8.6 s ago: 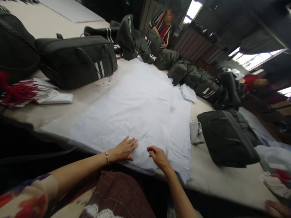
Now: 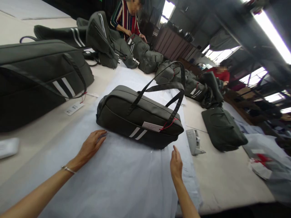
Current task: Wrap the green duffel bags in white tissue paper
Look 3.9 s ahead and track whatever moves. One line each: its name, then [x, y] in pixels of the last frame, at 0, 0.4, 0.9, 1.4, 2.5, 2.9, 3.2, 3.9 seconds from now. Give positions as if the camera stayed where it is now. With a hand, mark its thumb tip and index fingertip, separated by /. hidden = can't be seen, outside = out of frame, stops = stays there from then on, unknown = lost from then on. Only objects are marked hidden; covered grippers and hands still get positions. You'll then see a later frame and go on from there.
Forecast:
green duffel bag with white stripes: [139, 118] [139, 118] [139, 118] [146, 126] [136, 123] [142, 126] [144, 128] [145, 126]
left hand: [106, 138]/[107, 133] [89, 137]/[86, 127] [90, 130]/[90, 120] [99, 98]/[98, 88] [164, 130]/[166, 127] [168, 112]/[165, 115] unknown
right hand: [175, 151]/[173, 146] [163, 153]/[169, 149] unknown

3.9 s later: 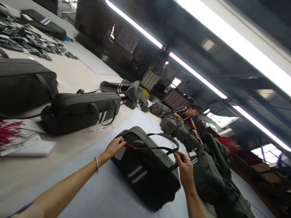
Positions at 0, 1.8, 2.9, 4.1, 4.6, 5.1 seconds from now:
green duffel bag with white stripes: [145, 168] hidden [144, 160] hidden hidden [130, 151]
white tissue paper sheet: [111, 191] [111, 191] [111, 191] [130, 144] [131, 143] [148, 146]
right hand: [174, 154]/[175, 152] [186, 144]/[188, 140] [161, 157]/[163, 148] [160, 146]/[163, 141] [163, 149]/[165, 147] [172, 146]/[173, 146]

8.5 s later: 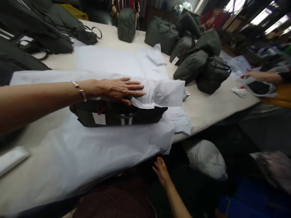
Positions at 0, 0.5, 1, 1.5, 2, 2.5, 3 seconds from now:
white tissue paper sheet: [109, 136] [123, 146] [112, 147] [104, 151] [100, 163] [113, 134] [114, 102]
left hand: [130, 104]/[143, 95] [134, 105]/[142, 92] [132, 105]/[143, 94] [131, 106]/[144, 96] [131, 106]/[144, 96] [127, 105]/[137, 99] [127, 88]/[126, 91]
right hand: [161, 157]/[158, 156] [152, 170]/[145, 166] [147, 167]/[144, 163] [161, 195]/[156, 197] [175, 193]/[173, 195] [173, 83]/[182, 91] [143, 88]/[130, 61]

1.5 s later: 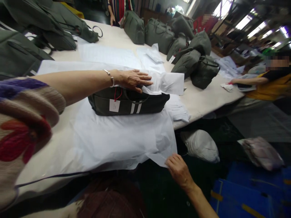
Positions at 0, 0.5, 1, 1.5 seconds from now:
white tissue paper sheet: [121, 130] [120, 137] [129, 114] [131, 86]
left hand: [141, 92]/[152, 84] [141, 92]/[152, 84] [140, 90]/[147, 85] [142, 74]/[139, 78]
right hand: [169, 162]/[165, 165] [181, 151]/[180, 153] [178, 68]/[184, 75] [154, 74]/[143, 53]

